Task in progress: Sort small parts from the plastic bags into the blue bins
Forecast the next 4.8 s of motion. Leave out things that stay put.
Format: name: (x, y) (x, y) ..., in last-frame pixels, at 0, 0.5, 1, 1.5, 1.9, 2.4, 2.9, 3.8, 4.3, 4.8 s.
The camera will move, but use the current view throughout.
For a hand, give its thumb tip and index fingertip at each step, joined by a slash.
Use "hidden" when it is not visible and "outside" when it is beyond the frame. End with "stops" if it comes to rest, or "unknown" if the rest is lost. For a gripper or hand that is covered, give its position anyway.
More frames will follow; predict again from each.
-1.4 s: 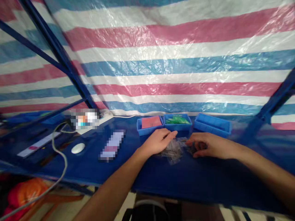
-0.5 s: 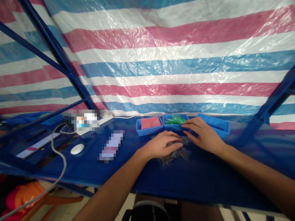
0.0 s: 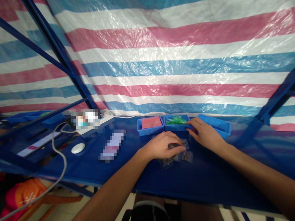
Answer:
blue plastic bin: (177, 123) (177, 123) (177, 123) (189, 122) (192, 132) (192, 131) (206, 135) (190, 135) (205, 126) (210, 117)
pile of clear parts bags: (173, 157) (161, 146) (165, 158) (164, 158) (165, 161) stops
pile of green parts bags: (176, 120) (176, 120) (176, 120) (189, 120) (190, 132) (190, 129) (191, 140) (185, 151) (189, 150) (189, 149)
left hand: (186, 151)/(186, 150) (192, 160)/(195, 150) (180, 157)/(178, 147) (180, 158)/(178, 138) (185, 154)/(174, 120) (185, 152)/(176, 123) (189, 164)/(181, 121) (187, 167)/(191, 133) (183, 174)/(191, 139) (185, 145)/(186, 127)
right hand: (189, 129)/(186, 124) (191, 128)/(185, 124) (190, 129)/(187, 127) (212, 127)/(206, 124) (211, 136)/(204, 134) (207, 131)/(203, 111) (207, 130)/(204, 108) (189, 141)/(187, 119) (201, 126)/(204, 106) (215, 117)/(225, 96)

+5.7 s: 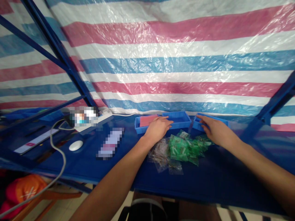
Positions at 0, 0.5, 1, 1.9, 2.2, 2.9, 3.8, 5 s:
blue plastic bin: (143, 126) (142, 125) (155, 125) stops
stack of red bags: (146, 121) (146, 121) (153, 120) (156, 119) (155, 118) (153, 112) (140, 151) (144, 151)
left hand: (171, 126)/(174, 123) (166, 126)/(168, 123) (153, 119)/(148, 113) (159, 120)/(146, 107) (159, 121)/(144, 104) (153, 113)/(151, 103) (141, 150)/(146, 131) unknown
right hand: (202, 126)/(196, 116) (199, 127)/(192, 116) (197, 131)/(189, 121) stops

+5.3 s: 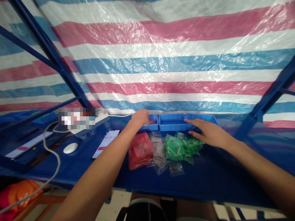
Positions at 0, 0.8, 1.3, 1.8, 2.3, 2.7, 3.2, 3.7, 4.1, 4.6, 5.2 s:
blue plastic bin: (151, 123) (151, 123) (151, 123) (151, 123) (144, 120) (144, 120) (143, 121) (141, 121) (140, 122) (137, 127) (137, 127)
blue plastic bin: (202, 120) (202, 120) (202, 120) (202, 120) (203, 120) (204, 120) (204, 121) (206, 122) (206, 123) (208, 129) (208, 129)
stack of red bags: (141, 150) (141, 150) (140, 157) (138, 154) (140, 156) stops
red bag of white parts: (152, 121) (149, 134) (154, 147) (159, 148) stops
small green parts bag: hidden hidden hidden hidden hidden hidden hidden hidden hidden (176, 141) (178, 121)
left hand: (153, 124)/(149, 120) (152, 132)/(156, 125) (149, 152)/(155, 142) (167, 149)/(169, 146) (157, 128)/(161, 121) (160, 127)/(164, 123) (159, 126)/(164, 124) unknown
right hand: (191, 132)/(185, 120) (191, 132)/(185, 120) (191, 132)/(185, 120) (192, 132)/(185, 120) (191, 128)/(183, 122) (189, 128)/(184, 122) (189, 128)/(182, 121) (189, 128)/(183, 123) (188, 127)/(184, 119) (174, 150)/(169, 137) (173, 125)/(170, 122)

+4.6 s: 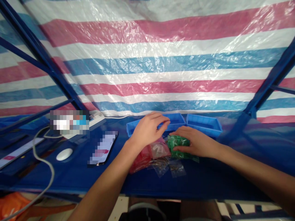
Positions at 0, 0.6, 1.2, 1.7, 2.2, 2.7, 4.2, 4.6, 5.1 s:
small green parts bag: (176, 141) (178, 121) (177, 123) (176, 122) (178, 124) (178, 127) (169, 123) hidden hidden
small green parts bag: hidden hidden hidden hidden hidden hidden hidden (176, 139) (179, 130)
left hand: (170, 124)/(171, 123) (170, 124)/(174, 113) (173, 127)/(179, 121) (174, 124)/(175, 123) (175, 128)/(179, 124) (178, 132)/(181, 121) (161, 118)/(162, 113) (171, 127)/(172, 127) (176, 129)/(179, 120)
right hand: (175, 150)/(169, 137) (173, 125)/(170, 123) (177, 125)/(179, 116) (179, 125)/(177, 122) (182, 120)/(180, 119) (181, 121)/(189, 128) (176, 127)/(175, 124) (173, 145)/(170, 139) (179, 124)/(177, 124)

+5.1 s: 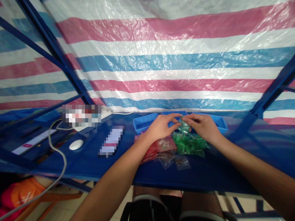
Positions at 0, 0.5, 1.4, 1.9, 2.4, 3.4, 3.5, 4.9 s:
small green parts bag: (184, 126) (184, 123) (184, 123) (181, 119) (182, 117) (176, 119) (176, 119) hidden
left hand: (181, 124)/(183, 116) (185, 131)/(187, 120) (183, 128)/(186, 121) (184, 126)/(185, 113) (180, 121)/(182, 115) (168, 117)/(173, 107) (168, 117)/(173, 107) (181, 124)/(184, 117)
right hand: (183, 120)/(181, 120) (184, 119)/(184, 114) (185, 117)/(183, 117) (185, 119)/(191, 124) (188, 112)/(184, 119) (180, 125)/(178, 120) (180, 126)/(178, 120) (186, 115)/(185, 117)

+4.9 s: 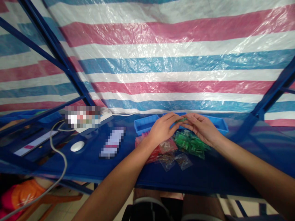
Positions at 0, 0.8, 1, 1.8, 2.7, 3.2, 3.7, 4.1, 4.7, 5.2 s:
small clear parts bag: (183, 161) (183, 161) (183, 161) (183, 161) (183, 161) (183, 161) (183, 159) (180, 123) (180, 123) (182, 123)
left hand: (182, 126)/(185, 119) (182, 127)/(188, 123) (181, 124)/(185, 122) (182, 127)/(185, 121) (176, 117)/(174, 105) (175, 118)/(175, 107) (177, 120)/(177, 109) (176, 123)/(186, 117) (180, 122)/(181, 117) (181, 123)/(182, 120)
right hand: (187, 117)/(186, 118) (186, 121)/(185, 114) (185, 120)/(183, 119) (184, 121)/(190, 124) (183, 118)/(183, 118) (176, 156)/(177, 150) (186, 164)/(179, 160) (184, 126)/(184, 122) (184, 123)/(183, 121) (183, 122)/(184, 117)

